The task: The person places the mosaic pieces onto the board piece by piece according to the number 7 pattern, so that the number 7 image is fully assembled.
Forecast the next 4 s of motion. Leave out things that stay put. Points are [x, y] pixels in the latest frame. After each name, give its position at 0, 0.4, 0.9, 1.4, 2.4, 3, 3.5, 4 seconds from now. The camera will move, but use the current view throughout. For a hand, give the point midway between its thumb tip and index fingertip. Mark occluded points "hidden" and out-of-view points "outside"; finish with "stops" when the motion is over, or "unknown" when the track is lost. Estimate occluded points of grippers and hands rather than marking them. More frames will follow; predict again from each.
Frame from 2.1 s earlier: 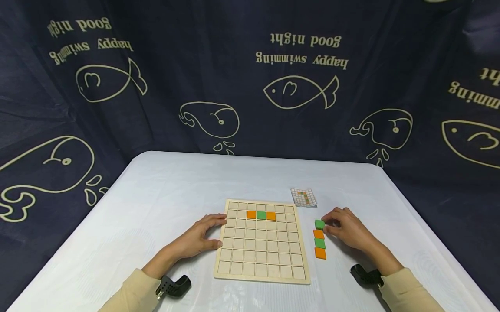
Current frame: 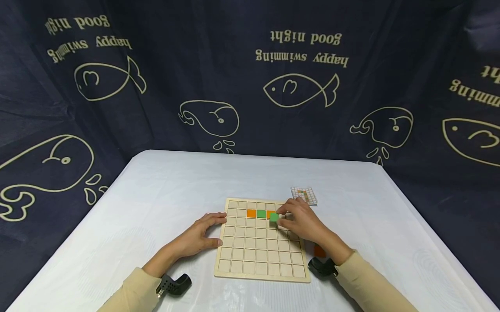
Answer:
right hand: [278, 219] [274, 220] [275, 224] [275, 225] [275, 224] [287, 216] [303, 218] [313, 222]

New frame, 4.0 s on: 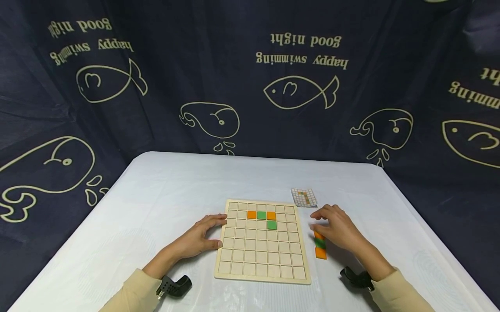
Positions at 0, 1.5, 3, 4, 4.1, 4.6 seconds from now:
orange square mosaic tile: [319, 235] [319, 234] [312, 228] [288, 227] [285, 227] [277, 229]
right hand: [313, 224] [326, 237] [318, 231] [293, 230] [290, 230] [280, 232]

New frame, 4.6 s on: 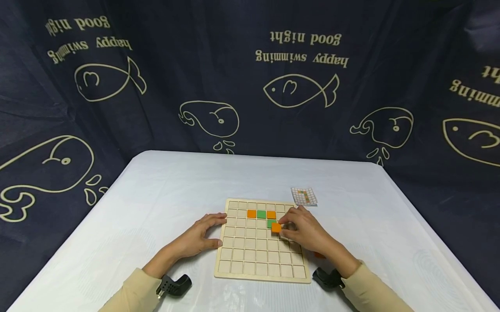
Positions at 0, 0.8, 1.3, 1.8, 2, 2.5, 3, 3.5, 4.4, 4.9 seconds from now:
right hand: [280, 231] [276, 236] [276, 237] [275, 237] [275, 237] [279, 233] [289, 230] [300, 230] [318, 236] [324, 241]

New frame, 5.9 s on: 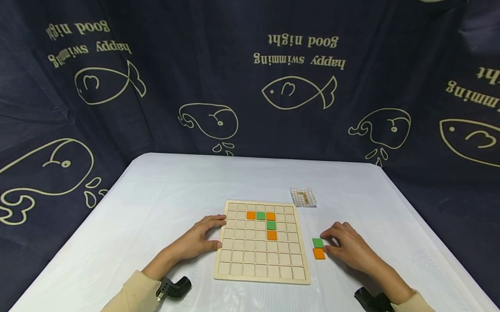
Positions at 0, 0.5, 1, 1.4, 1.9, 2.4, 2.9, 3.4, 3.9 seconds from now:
green square mosaic tile: [318, 243] [318, 242] [316, 239] [307, 237] [295, 238] [285, 241] [277, 243] [273, 245] [272, 245]
right hand: [324, 245] [323, 246] [320, 243] [312, 240] [300, 241] [289, 244] [282, 246] [277, 247] [277, 248]

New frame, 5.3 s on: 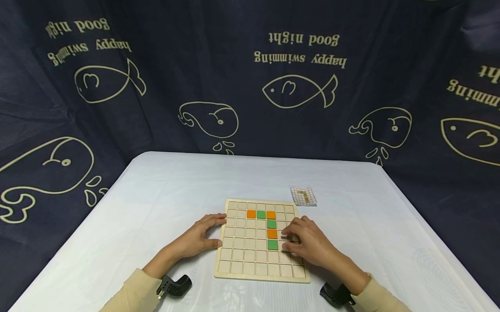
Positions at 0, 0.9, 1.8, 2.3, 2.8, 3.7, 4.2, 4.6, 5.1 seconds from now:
orange square mosaic tile: [318, 253] [318, 253] [318, 253] [318, 253] [318, 252] [317, 251] [308, 249] [297, 249] [287, 252]
right hand: [284, 243] [303, 241] [320, 252] [321, 255] [323, 256] [322, 255] [312, 252] [301, 251] [290, 256]

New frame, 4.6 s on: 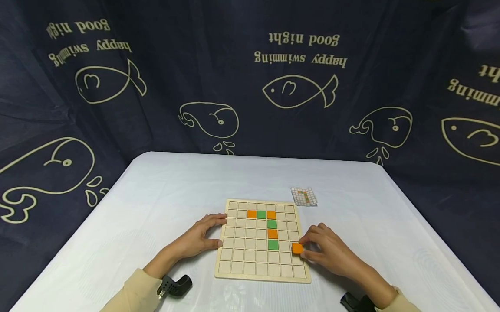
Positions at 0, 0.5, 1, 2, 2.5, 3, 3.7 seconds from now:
orange square mosaic tile: [298, 249] [288, 252] [279, 253] [274, 255] stops
right hand: [302, 251] [290, 256] [282, 257] [278, 260] [278, 259] stops

